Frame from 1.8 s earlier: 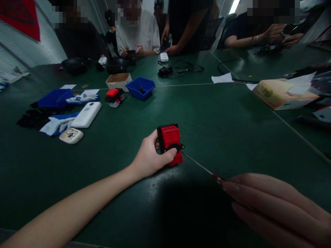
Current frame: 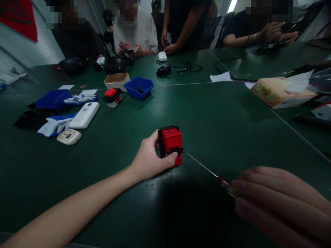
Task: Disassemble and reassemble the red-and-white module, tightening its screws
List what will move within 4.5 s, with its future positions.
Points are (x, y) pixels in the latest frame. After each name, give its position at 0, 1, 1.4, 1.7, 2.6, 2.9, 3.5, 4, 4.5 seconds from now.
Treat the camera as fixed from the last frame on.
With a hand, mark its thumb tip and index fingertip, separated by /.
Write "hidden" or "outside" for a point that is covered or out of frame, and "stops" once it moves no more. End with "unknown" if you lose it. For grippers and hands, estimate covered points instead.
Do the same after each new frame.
screwdriver: (223, 183) (203, 169) (209, 171) (212, 172) (215, 178) (205, 175) (204, 171) (203, 170) (202, 168)
right hand: (244, 206)/(226, 205) (223, 199)/(209, 194) unknown

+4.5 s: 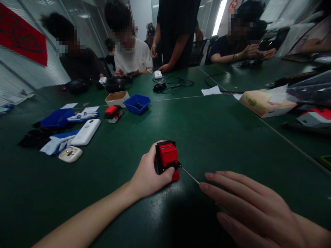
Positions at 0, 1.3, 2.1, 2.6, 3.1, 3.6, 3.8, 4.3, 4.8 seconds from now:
red-and-black module: (168, 158) (170, 157) (172, 159) (174, 160) stops
screwdriver: (197, 182) (210, 200) (203, 205) (201, 210) (203, 208) (208, 210) (206, 208) (205, 205) (200, 197)
left hand: (173, 168)/(169, 146) (175, 171)/(170, 146) (177, 177)/(172, 148) stops
right hand: (224, 214)/(216, 217) (205, 225)/(198, 206) (218, 226)/(205, 220) (214, 224)/(205, 225) (221, 241)/(205, 217) (225, 246)/(209, 211) (222, 235)/(208, 209) (212, 216)/(200, 214) (220, 213)/(204, 206)

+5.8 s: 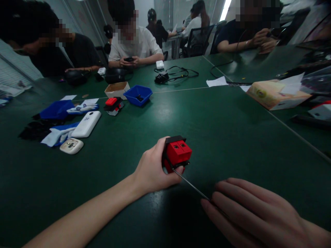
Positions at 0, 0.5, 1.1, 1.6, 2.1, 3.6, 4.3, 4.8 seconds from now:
screwdriver: (207, 198) (200, 191) (204, 193) (203, 192) (202, 190) (198, 181) (202, 191) (199, 187)
right hand: (221, 211)/(203, 207) (220, 231)/(205, 200) (217, 229)/(205, 203) (221, 212)/(203, 201) (224, 213)/(203, 199) (204, 182)/(196, 192) (194, 192)/(197, 197) (194, 189)/(205, 202)

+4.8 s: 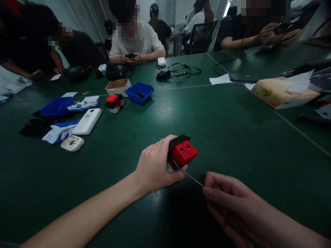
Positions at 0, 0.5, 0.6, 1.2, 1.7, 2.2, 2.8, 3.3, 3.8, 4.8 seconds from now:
red-and-black module: (183, 152) (184, 153) (184, 153) (184, 153) (183, 152) (185, 152) (186, 152) (187, 153) (168, 139) (127, 117)
screwdriver: (203, 187) (202, 190) (201, 189) (201, 189) (197, 185) (197, 186) (197, 184) (198, 184) (202, 176) (208, 166)
left hand: (183, 166)/(178, 139) (183, 166)/(178, 140) (183, 166)/(178, 140) (184, 166)/(179, 140) (185, 166)/(179, 140) (186, 165)/(179, 139) (187, 165)/(180, 139) (188, 166)/(182, 141) (174, 146)/(168, 132) (127, 125)/(124, 111)
right hand: (198, 189)/(208, 202) (196, 193)/(207, 204) (195, 194)/(206, 204) (194, 194)/(205, 205) (195, 186)/(197, 201) (196, 182)/(196, 202) (193, 184)/(199, 197) (193, 189)/(202, 195) (203, 177)/(203, 187) (208, 168)/(207, 178)

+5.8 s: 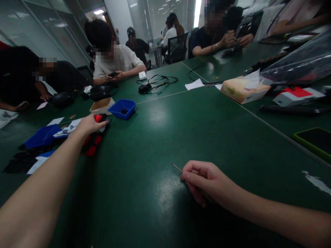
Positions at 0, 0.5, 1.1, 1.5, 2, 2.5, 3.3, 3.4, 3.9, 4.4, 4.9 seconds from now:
screwdriver: (182, 172) (183, 166) (191, 175) (190, 174) (190, 174) (191, 171) (190, 170) (191, 168) (189, 167) stops
black plastic frame: (92, 119) (86, 110) (180, 184) (178, 183) (180, 183) (179, 178) (180, 178) (181, 176) (179, 173) stops
red-and-white module: (99, 121) (99, 121) (99, 121) (98, 121) (103, 118) (152, 171) (160, 173) (160, 173) (160, 173) (162, 173) (163, 177)
right hand: (178, 175)/(185, 182) (181, 169)/(184, 175) (180, 182)/(183, 184) (180, 180)/(182, 184) (181, 177)/(183, 182) (181, 174)/(184, 180) (181, 172)/(183, 179) (181, 170)/(183, 177) (183, 169)/(184, 175) (183, 172)/(184, 178) (182, 168)/(184, 175)

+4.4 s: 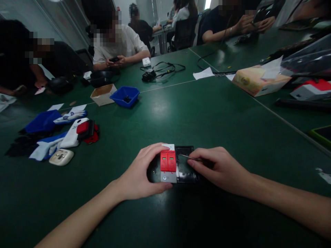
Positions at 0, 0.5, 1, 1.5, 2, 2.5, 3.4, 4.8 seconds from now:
screwdriver: (195, 159) (196, 157) (196, 157) (196, 156) (196, 156) (196, 156) (197, 158) (202, 152)
black plastic frame: (187, 165) (187, 165) (187, 165) (187, 165) (186, 164) (185, 163) (185, 163) (194, 172)
red-and-white module: (168, 163) (170, 167) (168, 162) (168, 161) (166, 162) (165, 162) (159, 166) (163, 167)
left hand: (166, 187)/(167, 148) (171, 187)/(172, 155) (171, 184)/(169, 150) (173, 184)/(169, 148) (168, 171)/(167, 150) (167, 170)/(166, 151) (157, 177)/(158, 155) (168, 192)/(166, 145)
right hand: (190, 163)/(190, 169) (190, 159)/(190, 166) (189, 159)/(189, 166) (188, 160)/(189, 166) (189, 160)/(189, 166) (189, 160)/(189, 165) (190, 160)/(188, 165) (194, 154)/(195, 157)

